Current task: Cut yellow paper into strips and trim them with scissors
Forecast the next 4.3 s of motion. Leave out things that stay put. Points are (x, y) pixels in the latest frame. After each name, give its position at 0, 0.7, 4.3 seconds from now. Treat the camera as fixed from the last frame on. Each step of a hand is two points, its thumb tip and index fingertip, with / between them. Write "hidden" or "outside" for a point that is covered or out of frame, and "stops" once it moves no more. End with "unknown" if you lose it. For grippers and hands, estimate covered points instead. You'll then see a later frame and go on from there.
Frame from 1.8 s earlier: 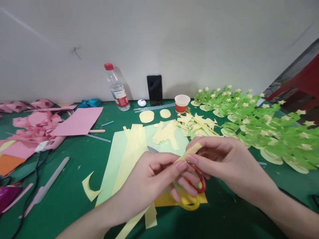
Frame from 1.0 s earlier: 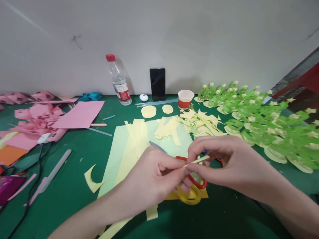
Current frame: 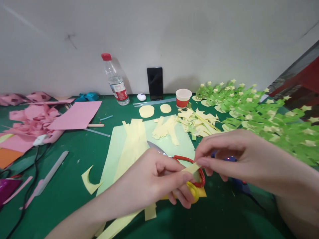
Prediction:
long yellow paper strip: (191, 170) (165, 189) (191, 149)
left hand: (197, 177)/(204, 199) (202, 171)/(208, 188) (157, 147)/(162, 155)
right hand: (198, 161)/(200, 170) (189, 164)/(190, 177) (218, 126)/(210, 122)

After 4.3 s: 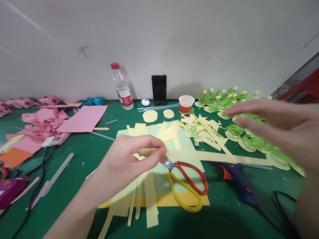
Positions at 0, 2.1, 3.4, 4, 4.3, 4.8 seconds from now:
long yellow paper strip: (194, 155) (163, 142) (124, 164) (128, 151) (190, 166) (160, 175)
right hand: (220, 134)/(213, 130) (200, 146)/(201, 156) (201, 168)/(197, 175) (204, 164)/(203, 174) (198, 162)/(198, 174) (199, 163)/(202, 179)

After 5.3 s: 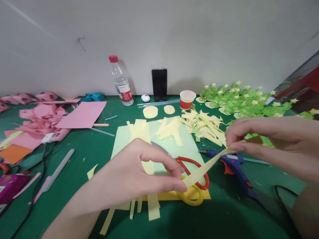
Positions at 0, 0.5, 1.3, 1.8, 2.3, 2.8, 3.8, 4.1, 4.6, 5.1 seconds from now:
long yellow paper strip: (192, 179) (188, 171) (186, 166) (188, 162) (190, 159) (191, 150) (186, 152) (187, 159) (194, 151) (213, 160)
left hand: (187, 185)/(182, 193) (181, 171)/(181, 180) (178, 166)/(182, 176) (183, 161)/(187, 170) (186, 163)/(185, 172) (172, 159)/(173, 163) (173, 155)/(175, 162) (181, 161)/(183, 172) (171, 155)/(172, 162) (177, 158)/(178, 164)
right hand: (228, 141)/(231, 150) (210, 145)/(201, 143) (194, 158)/(197, 174) (194, 158)/(189, 169) (198, 158)/(194, 168) (226, 140)/(222, 149) (203, 151)/(197, 160) (196, 156)/(192, 167) (207, 146)/(201, 153) (205, 153)/(199, 166)

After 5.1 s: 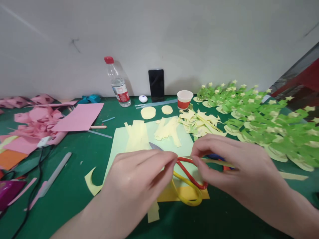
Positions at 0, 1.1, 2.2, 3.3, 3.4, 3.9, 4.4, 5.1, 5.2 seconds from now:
long yellow paper strip: (209, 161) (179, 149) (179, 153) (188, 157) (190, 165) (177, 156) (162, 145) (139, 133) (127, 123)
left hand: (173, 160)/(175, 166) (186, 151)/(185, 174) (190, 155)/(200, 165) (190, 159)/(191, 158) (201, 176)/(202, 173) (191, 159)/(201, 177) (173, 146)/(185, 161) (153, 125)/(158, 136) (148, 121)/(153, 132)
right hand: (202, 154)/(195, 167) (183, 160)/(190, 160) (189, 160)/(196, 165) (198, 163)/(204, 167) (193, 165)/(200, 170) (187, 166)/(195, 169) (200, 159)/(208, 164) (218, 148)/(228, 160) (225, 140)/(233, 151)

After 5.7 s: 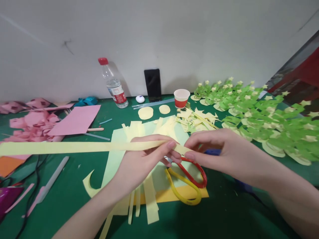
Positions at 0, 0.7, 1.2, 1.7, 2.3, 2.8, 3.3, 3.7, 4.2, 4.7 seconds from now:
long yellow paper strip: (140, 145) (141, 146) (154, 139) (168, 160) (190, 148) (189, 155) (189, 162) (185, 152) (203, 140) (178, 150)
left hand: (177, 142)/(180, 152) (164, 144)/(165, 146) (151, 136)/(154, 136) (179, 157)/(185, 164) (151, 136)/(153, 135) (149, 129)/(152, 126) (188, 163)/(191, 167) (168, 146)/(172, 151) (135, 118)/(138, 119) (171, 153)/(173, 156)
right hand: (183, 153)/(184, 163) (199, 157)/(209, 177) (214, 153)/(224, 171) (186, 160)/(196, 184) (203, 150)/(217, 179) unknown

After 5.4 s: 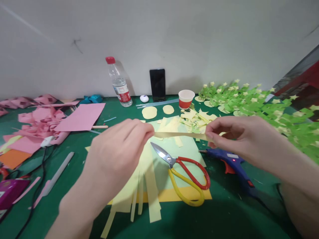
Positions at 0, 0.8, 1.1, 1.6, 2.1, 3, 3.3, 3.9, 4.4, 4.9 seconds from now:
long yellow paper strip: (162, 134) (178, 137) (153, 120) (177, 147) (185, 145) (184, 150) (181, 156) (172, 148) (201, 153) (199, 160)
left hand: (151, 136)/(152, 137) (169, 138)/(169, 142) (148, 127)/(151, 132) (172, 146)/(170, 162) (177, 150)/(190, 143) (180, 150)/(191, 153) (178, 150)/(182, 146) (163, 143)/(174, 142) (190, 167)/(199, 158) (187, 158)/(196, 162)
right hand: (206, 137)/(209, 146) (208, 135)/(210, 144) (221, 122)/(222, 128) (189, 145)/(186, 145) (185, 157)/(180, 147) (185, 165)/(185, 165) (186, 158)/(182, 160) (213, 142)/(219, 154) (194, 165)/(200, 183) (199, 163)/(206, 164)

